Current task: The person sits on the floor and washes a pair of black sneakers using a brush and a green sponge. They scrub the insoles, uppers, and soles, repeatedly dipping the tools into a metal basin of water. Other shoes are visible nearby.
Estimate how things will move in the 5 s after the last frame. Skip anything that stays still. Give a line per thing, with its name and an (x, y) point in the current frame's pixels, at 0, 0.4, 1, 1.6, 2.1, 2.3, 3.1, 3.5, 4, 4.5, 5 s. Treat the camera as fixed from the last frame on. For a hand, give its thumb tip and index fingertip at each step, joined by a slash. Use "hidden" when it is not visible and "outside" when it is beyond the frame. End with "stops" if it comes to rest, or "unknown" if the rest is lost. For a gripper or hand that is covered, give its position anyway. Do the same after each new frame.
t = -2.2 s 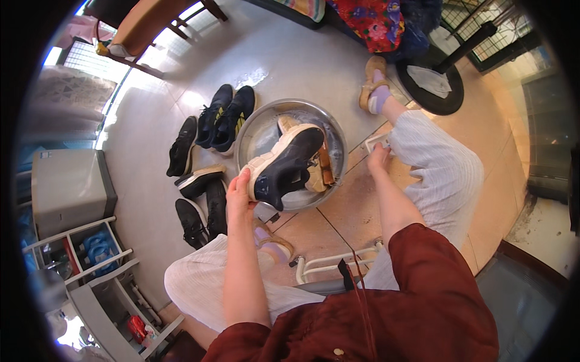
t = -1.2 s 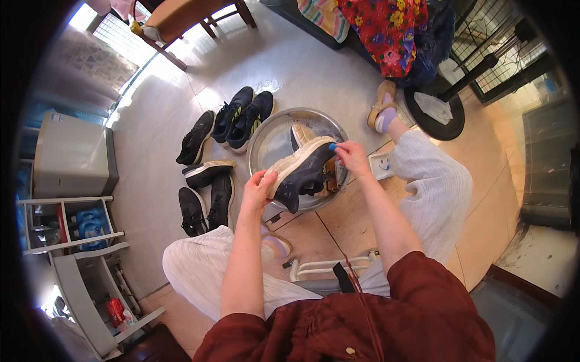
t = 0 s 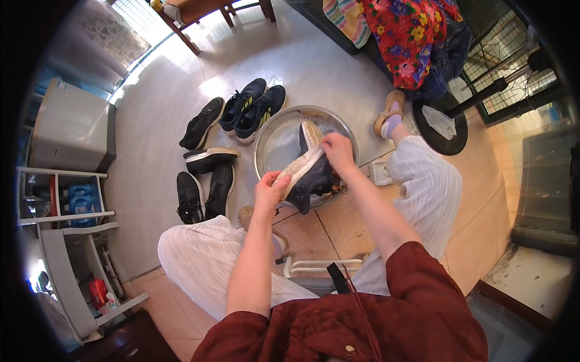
small blue soap piece: hidden hidden hidden (331, 137) hidden hidden hidden (304, 155) hidden hidden hidden
left hand: (287, 176)/(283, 173) (285, 177)/(281, 176) (281, 178)/(278, 176) (276, 179)/(274, 178) (277, 174)/(278, 174) (277, 172)/(280, 172) (274, 171)/(277, 174) stops
right hand: (323, 144)/(324, 143) (332, 137)/(332, 136) (330, 134)/(331, 132) (333, 134)/(334, 133) (290, 159)/(293, 160) (285, 164)/(289, 164) (299, 149)/(302, 152) (307, 140)/(308, 143) (309, 145)/(310, 145) (319, 139)/(320, 144) (327, 134)/(325, 140)

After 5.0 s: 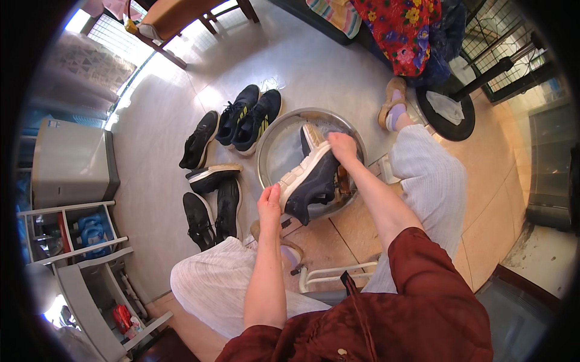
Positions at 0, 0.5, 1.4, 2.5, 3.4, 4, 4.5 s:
black sneaker with white sole: (310, 181) (316, 179) (320, 182) (331, 164) (327, 145) stops
left hand: (277, 185)/(281, 186) (281, 182)/(285, 183) (272, 173)/(291, 179) (309, 169)/(298, 155) (314, 157)/(307, 150) (329, 151)/(302, 133) (318, 146)/(307, 137)
right hand: (330, 136)/(328, 143) (345, 136)/(342, 140) (296, 156)/(302, 162) (297, 144)/(305, 148) (290, 146)/(295, 144) (295, 137)/(291, 134) (313, 137)/(310, 128)

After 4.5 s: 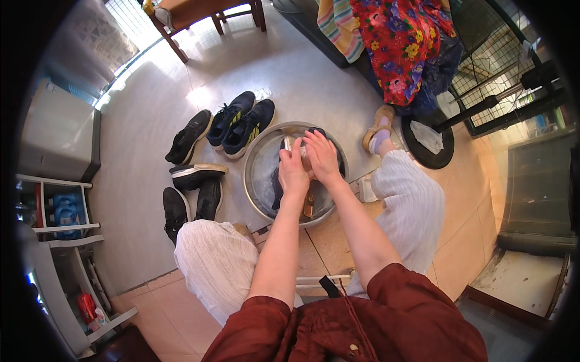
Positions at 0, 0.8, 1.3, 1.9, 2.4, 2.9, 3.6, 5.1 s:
black sneaker with white sole: (313, 156) (301, 160) (304, 167) (299, 171) (292, 172) (294, 177) (301, 198) (295, 178)
left hand: (304, 159)/(295, 149) (301, 178)/(282, 145) (293, 185)/(285, 153) (290, 191)/(274, 163) (292, 191)/(269, 165) (292, 197)/(271, 167) (309, 214)/(289, 205) (293, 168)/(302, 165)
right hand: (301, 150)/(299, 140) (310, 155)/(306, 148) (294, 170)/(292, 164) (288, 173)/(283, 169) (298, 170)/(294, 165) (313, 165)/(311, 161) (323, 175)/(321, 167) (315, 128)/(307, 113)

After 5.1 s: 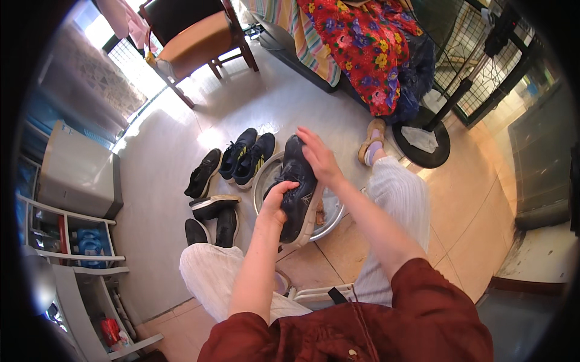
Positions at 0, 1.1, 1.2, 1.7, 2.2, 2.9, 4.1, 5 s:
black sneaker with white sole: (297, 192) (284, 180) (285, 181) (281, 172) (274, 181) (264, 187) (260, 183) (281, 180)
left hand: (294, 183)/(302, 180) (270, 180)/(287, 174) (270, 181)/(286, 176) (293, 180)/(292, 174) (299, 181)/(301, 169) (291, 184)/(293, 168) (286, 182)/(286, 166) (275, 159)/(287, 153)
right hand: (305, 147)/(298, 135) (296, 124)/(284, 120) (296, 126)/(283, 123) (310, 114)/(306, 126) (298, 141)/(303, 149) (289, 139)/(292, 148) (303, 135)/(302, 144) (293, 128)/(288, 119)

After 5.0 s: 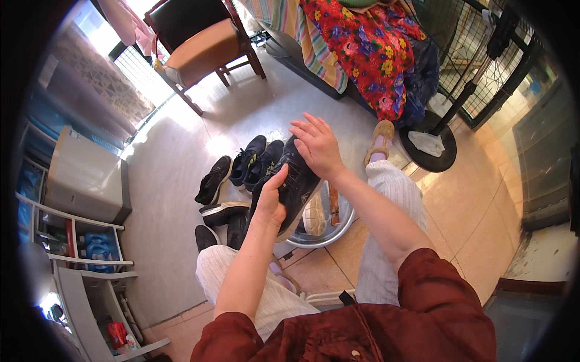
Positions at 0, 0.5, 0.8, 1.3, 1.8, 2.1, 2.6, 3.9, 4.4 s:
black sneaker with white sole: (292, 187) (292, 184) (294, 181) (299, 186) (285, 181) (288, 176) (285, 180) (283, 173) (296, 175)
left hand: (285, 166)/(297, 161) (254, 155)/(291, 147) (248, 161)/(287, 150) (261, 159)/(304, 152) (233, 164)/(273, 151) (241, 157)/(279, 144) (236, 156)/(276, 144) (241, 154)/(273, 144) (293, 162)/(304, 160)
right hand: (302, 136)/(298, 128) (292, 149)/(287, 138) (277, 168)/(274, 164) (297, 139)/(298, 141) (280, 175)/(272, 164) (288, 169)/(280, 160) (292, 155)/(286, 145) (306, 148)/(307, 133) (310, 113)/(301, 117)

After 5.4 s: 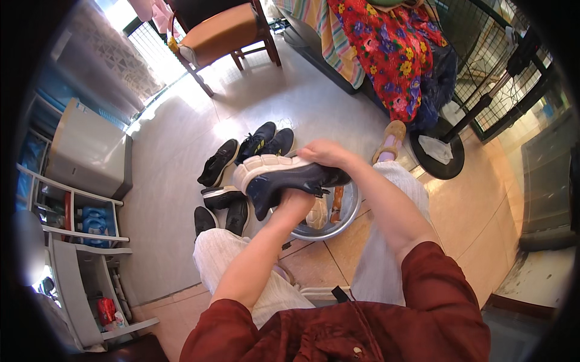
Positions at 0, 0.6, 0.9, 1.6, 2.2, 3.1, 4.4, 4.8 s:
black sneaker with white sole: (288, 179) (294, 169) (310, 161) (313, 184) (291, 162) (252, 149) (278, 188) (295, 185)
small blue soap piece: hidden (338, 136) (351, 120) hidden hidden (275, 181) (284, 189) hidden
wooden-handled shoe brush: (337, 203) (337, 203) (337, 203) hidden hidden (339, 191) (325, 152) (314, 148)
left hand: (310, 185)/(316, 168) (307, 168)/(307, 159) (266, 142)/(273, 147) (285, 182)/(307, 180) (277, 160)/(298, 153) (225, 159)/(245, 144) (270, 195)/(284, 183) (289, 188)/(303, 176)
right hand: (298, 152)/(302, 159) (321, 134)/(324, 132) (335, 119)/(342, 115) (321, 114)/(318, 125) (283, 141)/(287, 144) (333, 209)/(341, 201) (330, 158)/(323, 150) (323, 154)/(312, 152)

